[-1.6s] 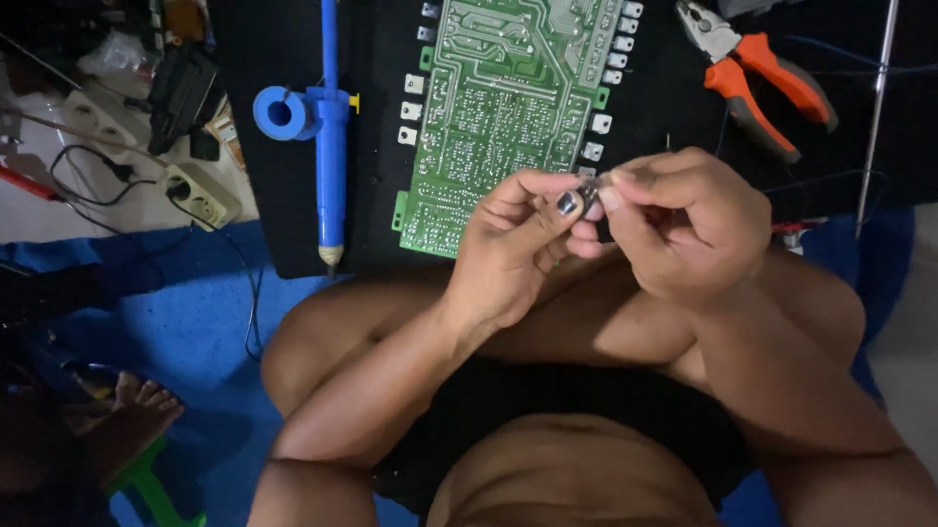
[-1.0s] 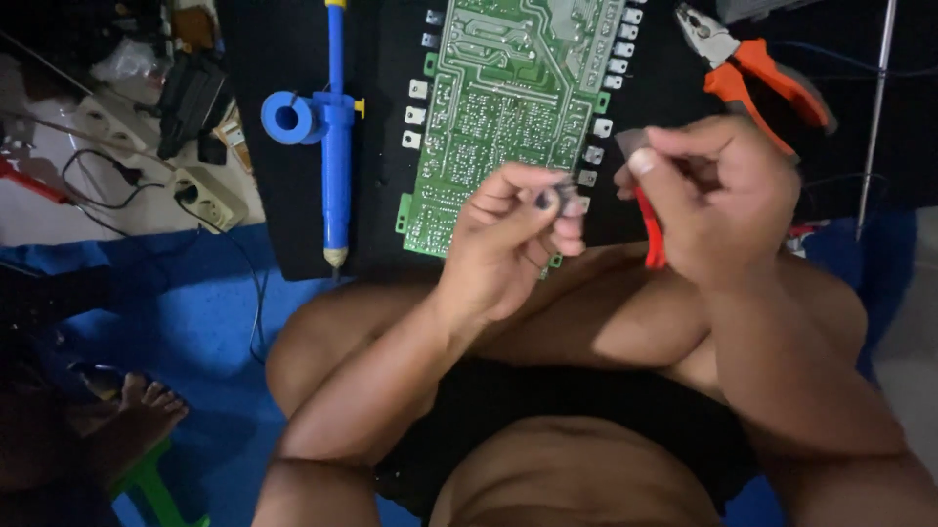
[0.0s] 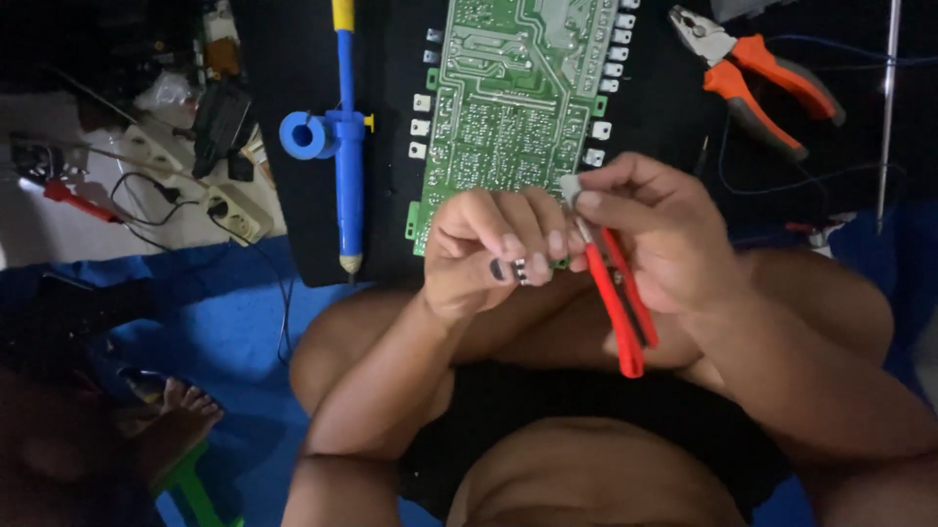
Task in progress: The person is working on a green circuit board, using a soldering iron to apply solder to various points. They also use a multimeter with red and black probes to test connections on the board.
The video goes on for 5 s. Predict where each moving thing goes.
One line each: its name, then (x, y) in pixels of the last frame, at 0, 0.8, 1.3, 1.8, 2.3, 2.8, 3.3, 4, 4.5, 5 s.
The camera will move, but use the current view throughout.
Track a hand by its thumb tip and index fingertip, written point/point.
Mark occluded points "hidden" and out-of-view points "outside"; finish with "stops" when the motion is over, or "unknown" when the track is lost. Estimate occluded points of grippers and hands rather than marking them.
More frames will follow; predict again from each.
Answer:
small black three-legged transistor: (517, 271) (530, 274) (549, 184) (535, 192) (476, 253) (418, 178) (348, 100) outside outside outside
red utility knife: (616, 293) (606, 296) (684, 224) (862, 134) outside stops
orange-handled pliers: (749, 75) (749, 75) (749, 75) (749, 75) (749, 75) (749, 75) (749, 75) (749, 75) outside outside
left hand: (514, 280)/(511, 265) (519, 276)/(527, 261) (532, 200)/(532, 181) (534, 202)/(519, 197) (473, 260)/(464, 247) (419, 194)/(404, 173) (345, 139)/(314, 88) outside outside (190, 38)/outside
right hand: (578, 210)/(579, 194) (585, 220)/(581, 197) (715, 135)/(728, 111) outside/(920, 21) (858, 147)/(863, 130) (802, 179)/(813, 175) (697, 130)/(719, 62) (896, 44)/outside (806, 27)/outside outside

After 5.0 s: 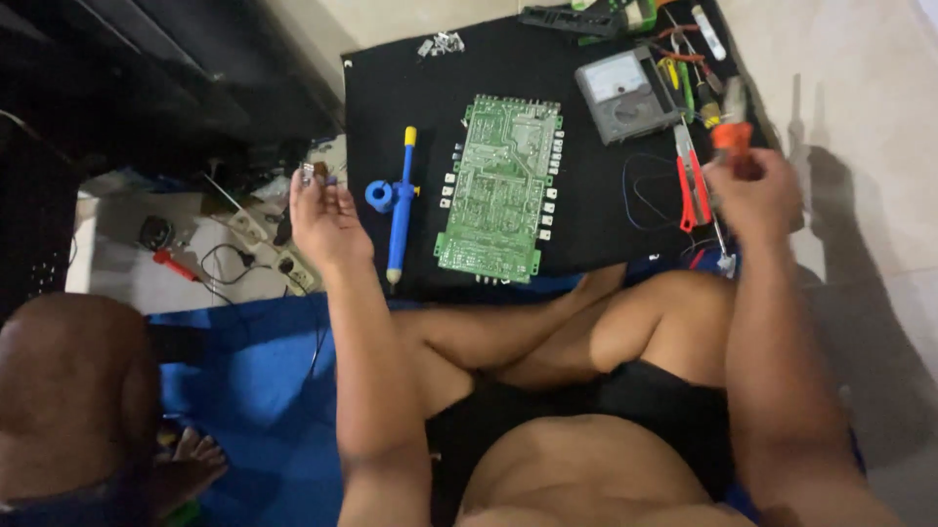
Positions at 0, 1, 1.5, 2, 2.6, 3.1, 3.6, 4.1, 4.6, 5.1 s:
small black three-legged transistor: (308, 173) (363, 204) (365, 226) (452, 178) (579, 107) (575, 110) (609, 126) (606, 123) (569, 116) (534, 109)
orange-handled pliers: (733, 139) hidden hidden hidden (720, 158) stops
red multimeter probe: hidden hidden hidden hidden hidden hidden (752, 311) (712, 315) (676, 318) (699, 309)
black multimeter probe: hidden hidden hidden hidden hidden hidden hidden (827, 341) (794, 327) (762, 314)
left hand: (315, 188)/(302, 170) (367, 211)/(353, 201) (365, 234)/(358, 222) (613, 163)/(627, 148) (572, 126)/(572, 102) (572, 119)/(568, 104) (599, 144)/(600, 120) (593, 136)/(594, 114) (592, 144)/(593, 128) (530, 123)/(528, 106)

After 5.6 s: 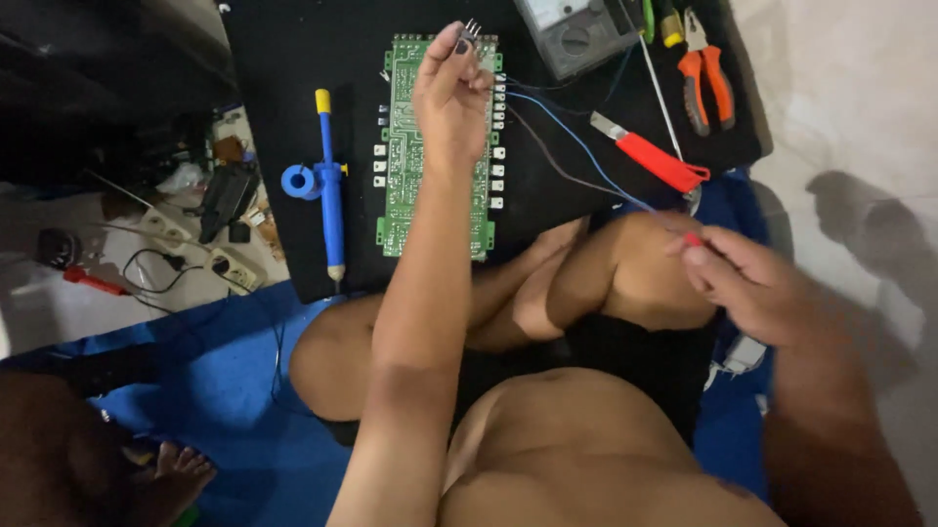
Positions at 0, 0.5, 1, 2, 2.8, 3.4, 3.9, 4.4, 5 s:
small black three-legged transistor: (467, 35) (397, 60) (342, 101) (288, 83) (406, 95) (407, 96) (392, 99) (293, 87) (400, 96)
red multimeter probe: (693, 242) (606, 178) (516, 112) (457, 168) (417, 106) (447, 108) (442, 131) (351, 129) (418, 138)
black multimeter probe: hidden hidden hidden (362, 94) (448, 182) (458, 172) (451, 172) (356, 160) (407, 169)
left hand: (461, 56)/(455, 30) (398, 86)/(385, 67) (352, 112)/(339, 88) (301, 88)/(281, 77) (405, 107)/(404, 93) (407, 109)/(401, 95) (387, 93)/(392, 97) (302, 98)/(287, 85) (403, 111)/(395, 93)
right hand: (701, 255)/(673, 251) (640, 245)/(630, 225) (528, 34)/(502, 22) (446, 113)/(431, 114) (497, 81)/(458, 103) (523, 45)/(483, 69) (482, 99)/(441, 111) (552, 133)/(544, 139) (533, 57)/(550, 43)

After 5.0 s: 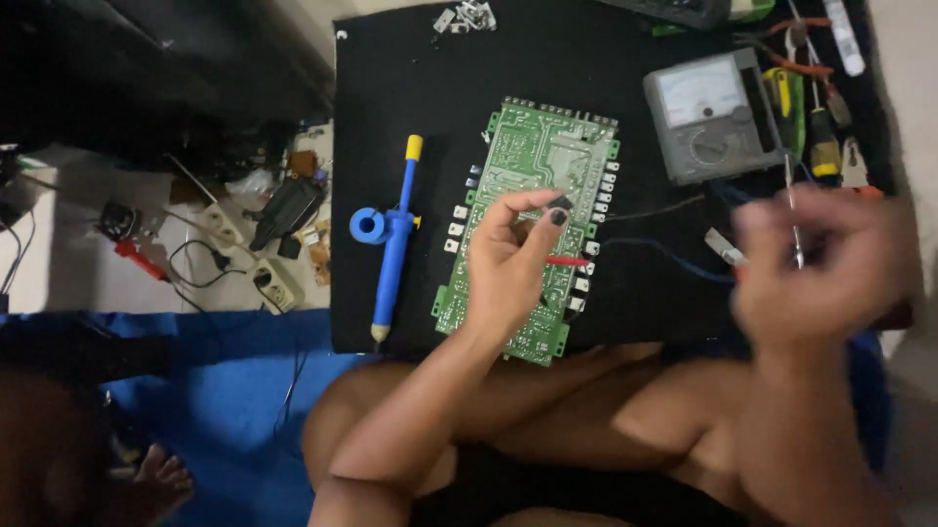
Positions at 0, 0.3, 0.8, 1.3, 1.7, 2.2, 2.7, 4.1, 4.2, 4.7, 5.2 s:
small black three-legged transistor: (561, 205) (581, 213) (503, 177) (594, 222) (584, 222) (563, 205) (550, 202) (600, 233) (603, 233) (608, 243) (608, 246)
red multimeter probe: (566, 261) (577, 270) (540, 239) (599, 275) (600, 270) (601, 264) hidden (642, 225) (643, 226) (636, 239) (637, 244)
black multimeter probe: (541, 292) (571, 309) (532, 268) (542, 280) (550, 289) (559, 300) (567, 283) (653, 257) (656, 257) (663, 265) (663, 267)
left hand: (558, 223)/(556, 200) (585, 225)/(580, 205) (501, 190)/(496, 174) (585, 238)/(583, 215) (579, 233)/(575, 212) (561, 215)/(555, 201) (549, 212)/(541, 194) (594, 240)/(598, 215) (598, 240)/(602, 215) (604, 246)/(610, 221) (602, 250)/(608, 227)
right hand: (747, 208)/(786, 211) (588, 280)/(590, 259) (658, 264)/(662, 248) (631, 302)/(650, 284) (579, 281)/(578, 276) (593, 264)/(584, 242) (569, 301)/(579, 261) (634, 256)/(636, 210) (634, 256)/(633, 215) (636, 260)/(633, 232) (635, 262)/(636, 236)

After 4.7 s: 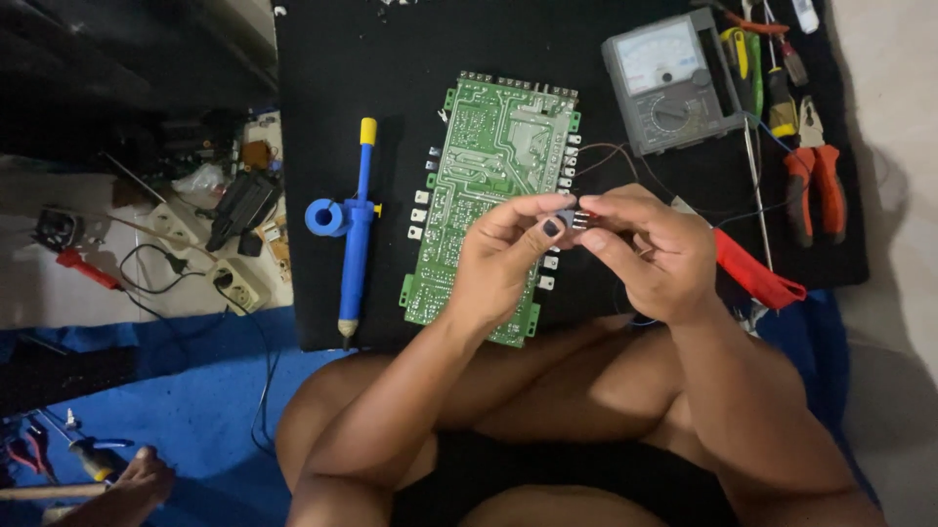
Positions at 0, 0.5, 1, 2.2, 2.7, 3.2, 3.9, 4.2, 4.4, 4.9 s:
small black three-legged transistor: (566, 220) (567, 223) (562, 217) (508, 182) (506, 178) (483, 199) hidden hidden hidden hidden
red multimeter probe: (594, 214) (595, 219) (599, 205) hidden (603, 210) (611, 210) (517, 199) (481, 195) (390, 197) (523, 261)
black multimeter probe: (623, 239) (623, 241) (621, 236) (611, 239) (621, 252) (625, 254) (587, 246) (693, 203) (655, 205) (576, 211)
left hand: (561, 223)/(566, 197) (561, 228)/(565, 202) (557, 223)/(559, 198) (501, 194)/(506, 167) (498, 190)/(500, 163) (470, 185)/(486, 187) (560, 227)/(565, 203) (437, 183)/(432, 167) (342, 161)/(359, 145) (538, 218)/(538, 199)
right hand: (595, 236)/(590, 207) (595, 238)/(593, 211) (594, 234)/(597, 201) (572, 240)/(575, 198) (568, 240)/(571, 228) (573, 240)/(575, 225) (558, 249)/(576, 234) (737, 180)/(719, 161) (803, 166)/(795, 133) (589, 225)/(587, 202)

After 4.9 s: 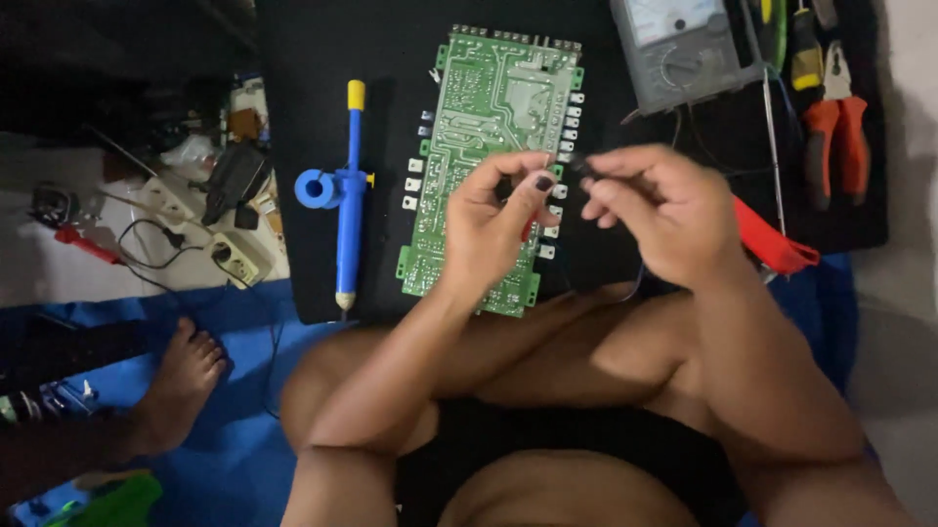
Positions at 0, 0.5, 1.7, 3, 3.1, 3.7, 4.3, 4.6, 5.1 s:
red multimeter probe: (528, 228) hidden (511, 172) (547, 265) (544, 261) (545, 261) (544, 261) (544, 260) (531, 215)
black multimeter probe: (586, 173) (588, 192) (560, 149) (604, 278) (603, 274) (601, 274) (599, 272) (600, 272) (588, 190)
grey analog multimeter: (684, 44) (684, 44) (711, 10) (705, 17) (706, 16) (704, 16) (703, 16) (703, 17) (719, 16)
left hand: (544, 181)/(544, 160) (533, 165)/(536, 158) (514, 114)/(518, 111) (582, 230)/(596, 222) (577, 224)/(588, 218) (579, 223)/(585, 220) (576, 223)/(583, 220) (576, 223)/(583, 219) (547, 162)/(555, 159)
right hand: (599, 189)/(598, 163) (574, 204)/(579, 157) (719, 98)/(755, 40) (738, 19)/(750, 7) (739, 18)/(754, 10) (739, 17)/(756, 15) (738, 19)/(754, 17) (736, 18)/(752, 15) (732, 119)/(751, 114)

